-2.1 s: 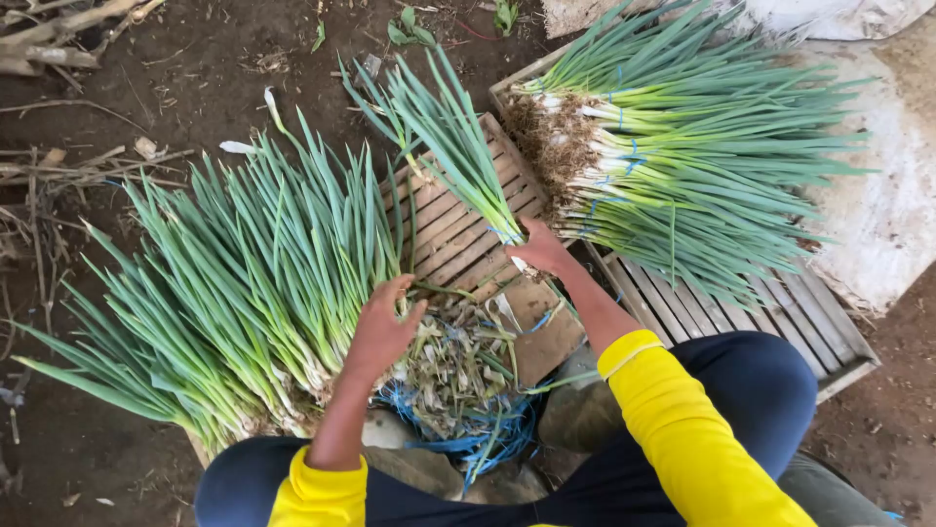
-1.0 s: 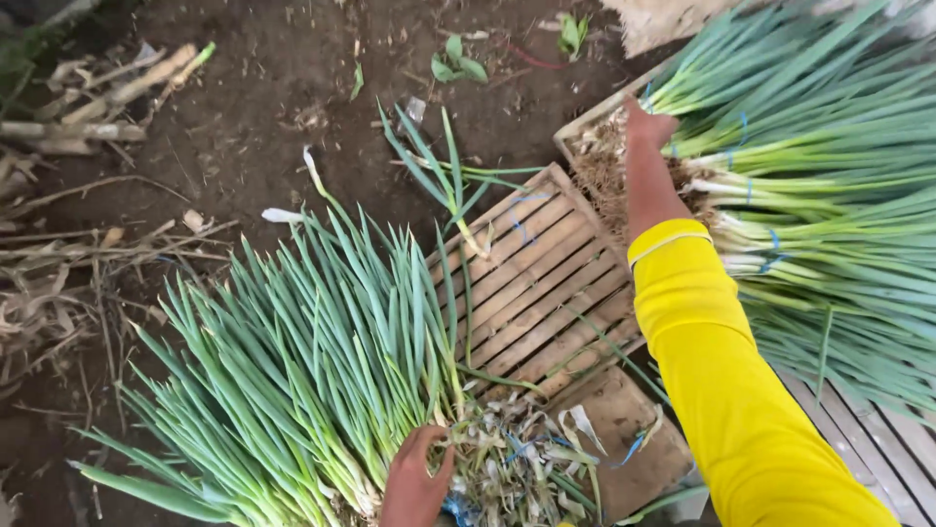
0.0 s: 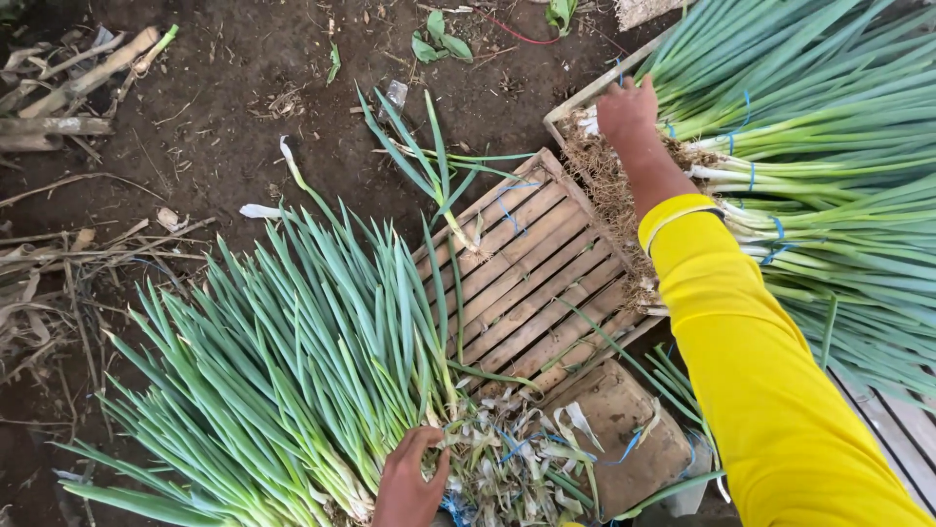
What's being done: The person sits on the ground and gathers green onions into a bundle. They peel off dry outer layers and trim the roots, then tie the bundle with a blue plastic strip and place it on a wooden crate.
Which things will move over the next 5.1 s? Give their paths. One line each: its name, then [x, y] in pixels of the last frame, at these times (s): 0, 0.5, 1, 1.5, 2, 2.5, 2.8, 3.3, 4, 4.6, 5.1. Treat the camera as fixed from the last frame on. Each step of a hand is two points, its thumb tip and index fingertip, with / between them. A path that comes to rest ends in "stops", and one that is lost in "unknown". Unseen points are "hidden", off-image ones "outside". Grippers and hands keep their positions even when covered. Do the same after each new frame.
tied bundle of green onions: [690, 62] [672, 74] [644, 72] stops
single green onion: [437, 189] [437, 189] [437, 171] [413, 241] [346, 446] [329, 476] [348, 473] [351, 482] [375, 393] [433, 440] [445, 429]
left hand: [447, 454]/[446, 440] [447, 451]/[447, 435] [461, 455]/[459, 448] [448, 473]/[444, 450] outside/[371, 480] outside/[405, 494] outside/[408, 485] [411, 518]/[415, 495] [380, 460]/[338, 442] [416, 456]/[390, 429] [450, 458]/[416, 447]
right hand: [605, 118]/[607, 102] [603, 129]/[586, 96] [459, 225]/[482, 222] [454, 318]/[458, 306] outside outside [510, 504]/[522, 498] [503, 508]/[515, 504] [495, 526]/[495, 526] [507, 456]/[505, 436] [513, 402]/[507, 402]

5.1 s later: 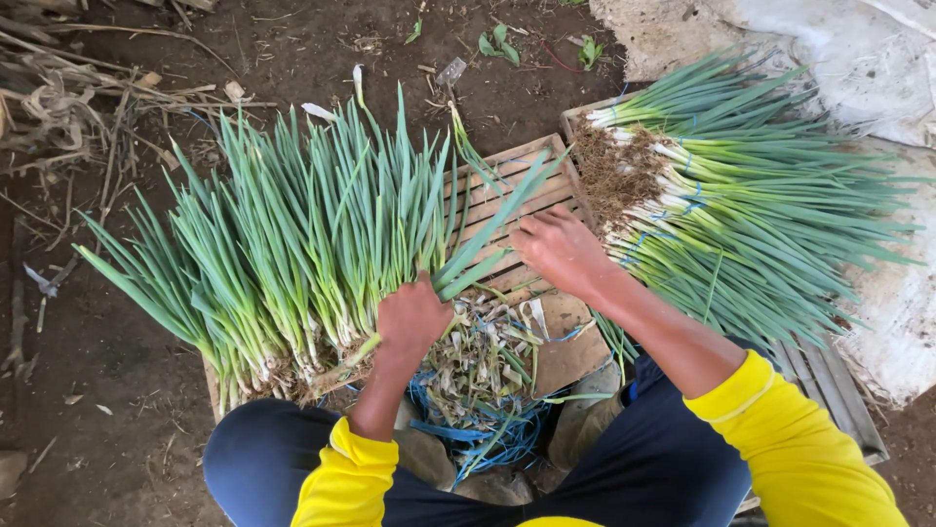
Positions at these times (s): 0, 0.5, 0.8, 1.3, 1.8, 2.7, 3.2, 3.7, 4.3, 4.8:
single green onion: [465, 259] [478, 278] [479, 276] [454, 253] [470, 271] [450, 266] [453, 264] [371, 223] [403, 241] [409, 230]
left hand: [452, 300]/[423, 293] [462, 309]/[442, 310] [458, 311]/[442, 310] [423, 296]/[409, 272] [432, 299]/[423, 279] [424, 300]/[410, 296] [428, 298]/[415, 299] [406, 234]/[414, 251] [466, 282]/[458, 249] [460, 284]/[449, 247]
right hand: [524, 242]/[521, 239] [527, 236]/[517, 234] [527, 240]/[517, 233] [563, 254]/[565, 259] [586, 192]/[589, 194] [623, 172]/[611, 172] [612, 186]/[619, 196] [528, 285]/[519, 271] [464, 303]/[470, 286] [473, 291]/[474, 283]

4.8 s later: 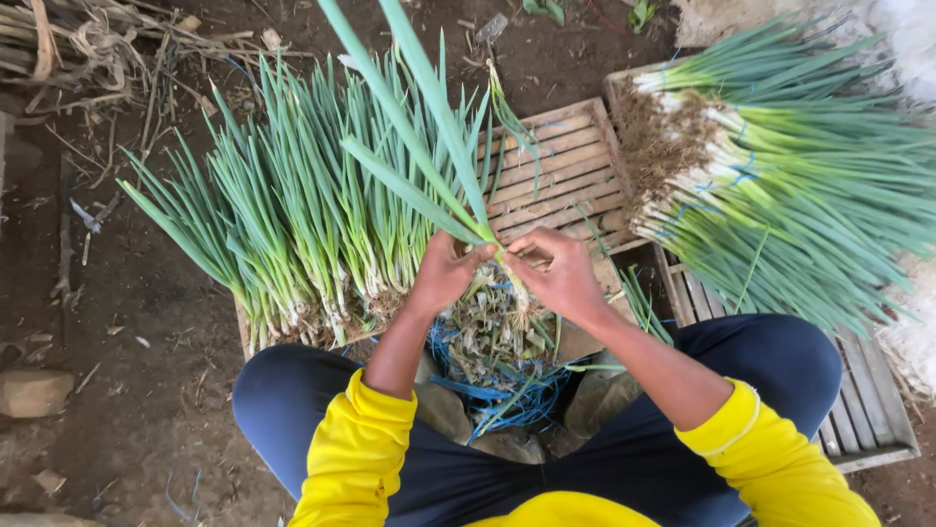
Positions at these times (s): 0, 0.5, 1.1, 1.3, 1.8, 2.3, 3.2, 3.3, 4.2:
single green onion: [446, 190] [448, 187] [454, 192] [431, 184] [380, 185] [339, 167] [451, 176] [452, 176] [459, 187]
left hand: [493, 249]/[485, 211] [493, 234]/[487, 213] [492, 253]/[478, 213] [461, 224]/[459, 206] [390, 195]/[392, 195] [379, 186]/[370, 161] [486, 224]/[490, 203] [484, 226]/[480, 197] [507, 241]/[507, 218]
right hand: [507, 258]/[508, 249] [507, 259]/[514, 250] [506, 280]/[505, 274] [494, 297]/[492, 299] [477, 388]/[473, 393] [484, 325]/[481, 325] [505, 274]/[506, 266] [506, 274]/[505, 261] [513, 255]/[519, 246]

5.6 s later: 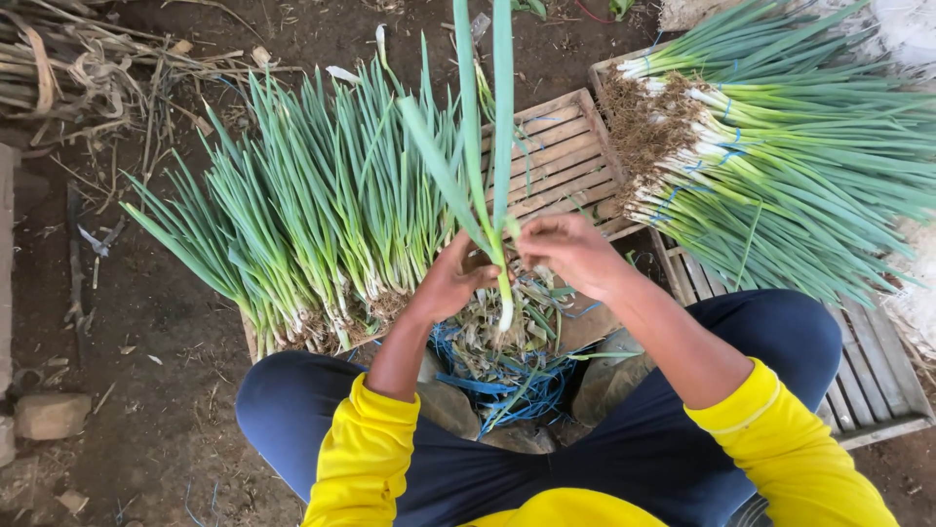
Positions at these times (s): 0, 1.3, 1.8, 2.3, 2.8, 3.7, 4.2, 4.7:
single green onion: [483, 205] [416, 229] [417, 238] [413, 232] [407, 231] [420, 192] [430, 190] [415, 189]
left hand: [501, 265]/[500, 222] [493, 251]/[502, 226] [496, 246]/[499, 222] [496, 252]/[493, 231] [491, 243]/[488, 234] [463, 229]/[453, 219] [476, 233]/[460, 228] [454, 224]/[445, 214]
right hand: [521, 241]/[518, 245] [512, 249]/[518, 235] [516, 244]/[512, 245] [516, 243]/[516, 238] [547, 200]/[542, 202] [489, 277]/[489, 264] [491, 286]/[496, 278] [491, 280]/[496, 276]

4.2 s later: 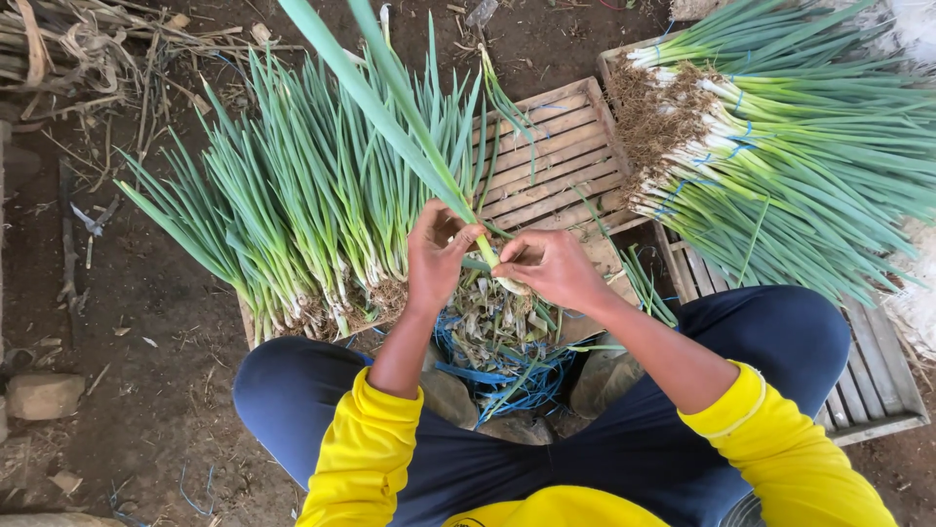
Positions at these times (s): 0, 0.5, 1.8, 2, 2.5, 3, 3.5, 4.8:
single green onion: [434, 176] [420, 175] [404, 185] [416, 182] [409, 158] [433, 162] [425, 165] [445, 181]
left hand: [481, 222]/[465, 216] [459, 212]/[450, 201] [421, 204]/[416, 180] [437, 207]/[415, 170] [441, 209]/[430, 165] [469, 218]/[451, 171] [465, 220]/[441, 172] [467, 222]/[453, 177]
right hand: [495, 276]/[500, 268] [495, 270]/[500, 266] [479, 296]/[472, 275] [476, 306]/[481, 281] [490, 283]/[483, 266] [494, 261]/[495, 253] [496, 261]/[493, 248] [494, 264]/[497, 256]

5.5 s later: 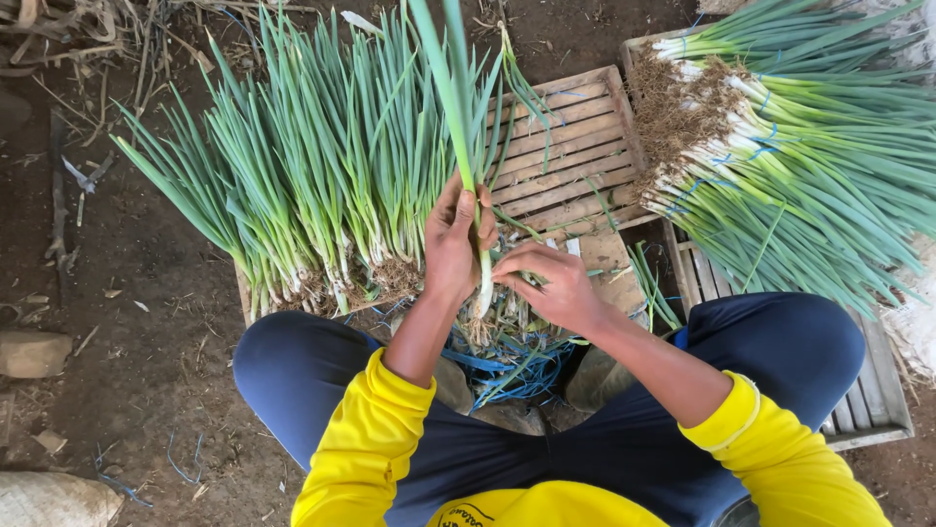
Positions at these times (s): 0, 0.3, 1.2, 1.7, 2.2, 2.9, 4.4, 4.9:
single green onion: [462, 154] [427, 149] [448, 164] [464, 169] [496, 156] [501, 158] [406, 149] [472, 163]
left hand: [466, 193]/[471, 160] [425, 169]/[452, 176] [465, 189]/[451, 173] [485, 203]/[467, 188] [495, 200]/[491, 177] [493, 205]/[493, 181] [399, 163]/[432, 146] [467, 189]/[488, 187]
right hand: [497, 274]/[495, 270] [485, 341]/[494, 352] [484, 305]/[491, 260] [497, 288]/[503, 276] [499, 291]/[498, 292] [486, 305]/[488, 286] [512, 321]/[521, 320] [484, 283]/[498, 284]

